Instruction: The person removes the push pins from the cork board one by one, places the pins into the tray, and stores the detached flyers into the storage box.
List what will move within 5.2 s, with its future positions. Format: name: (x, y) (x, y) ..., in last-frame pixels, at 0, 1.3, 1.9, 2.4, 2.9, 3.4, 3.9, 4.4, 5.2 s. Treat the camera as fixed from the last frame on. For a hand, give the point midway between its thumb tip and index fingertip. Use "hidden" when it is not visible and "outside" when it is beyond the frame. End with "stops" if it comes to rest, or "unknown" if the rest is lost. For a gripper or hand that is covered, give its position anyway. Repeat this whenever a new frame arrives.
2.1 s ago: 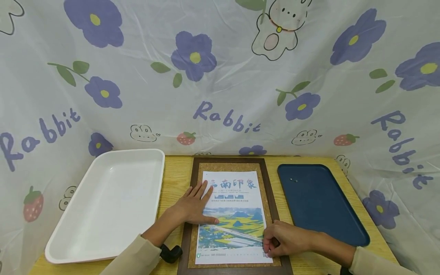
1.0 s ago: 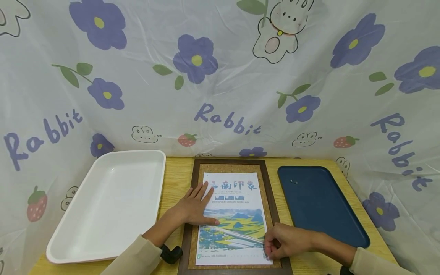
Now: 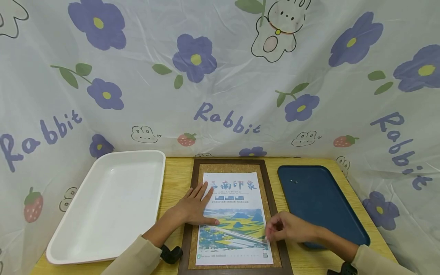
pink push pin: (265, 239) (278, 201) (288, 189) (295, 184) (299, 183) (301, 188) (300, 183) (300, 183) hidden
right hand: (261, 236) (273, 199) (281, 190) (287, 184) (291, 182) (293, 187) (293, 184) (294, 184) (287, 181)

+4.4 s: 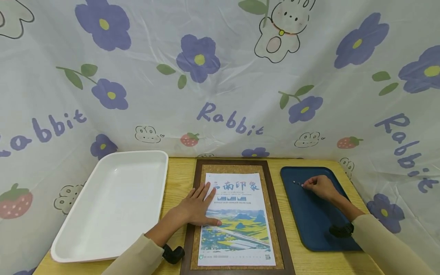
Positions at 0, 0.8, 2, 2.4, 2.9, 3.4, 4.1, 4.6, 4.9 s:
right hand: (296, 186) (290, 183) (245, 205) (232, 219) (215, 234) (204, 245) (198, 249) stops

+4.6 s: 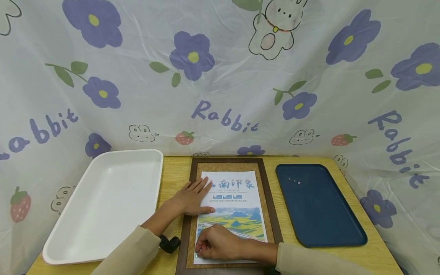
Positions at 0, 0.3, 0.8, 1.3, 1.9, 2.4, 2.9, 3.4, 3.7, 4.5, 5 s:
white push pin: (198, 254) hidden hidden hidden hidden hidden (199, 255) (201, 251) (205, 245) (220, 228) (229, 215)
right hand: (192, 250) (193, 249) (193, 249) (194, 250) (194, 251) (194, 252) (195, 251) (198, 246) (202, 239) (215, 223) (224, 212)

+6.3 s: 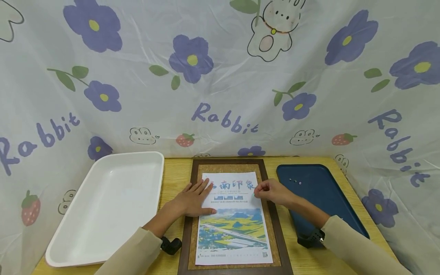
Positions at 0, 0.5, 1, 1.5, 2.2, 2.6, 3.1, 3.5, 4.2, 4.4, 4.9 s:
white push pin: (254, 196) (266, 189) (278, 188) (289, 185) (295, 186) (295, 186) hidden hidden (295, 186) stops
right hand: (248, 194) (261, 188) (273, 186) (283, 185) (289, 185) (289, 186) (285, 183) (271, 184) (252, 197) (250, 199) (249, 200)

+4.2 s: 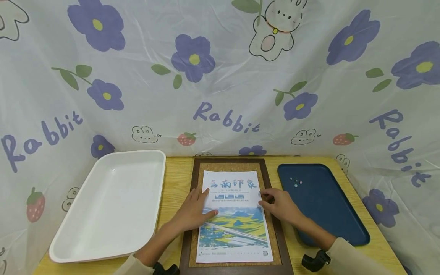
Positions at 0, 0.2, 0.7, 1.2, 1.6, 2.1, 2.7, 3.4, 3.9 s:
landscape flyer: (232, 214) (232, 214) (233, 214) (233, 214) (231, 211) (216, 203) (185, 194) (152, 192) (131, 194)
left hand: (207, 198) (207, 200) (208, 199) (206, 197) (203, 193) (189, 185) (159, 178) (126, 179) (106, 179)
right hand: (253, 196) (251, 198) (250, 198) (249, 199) (247, 195) (235, 185) (204, 173) (175, 172) (160, 176)

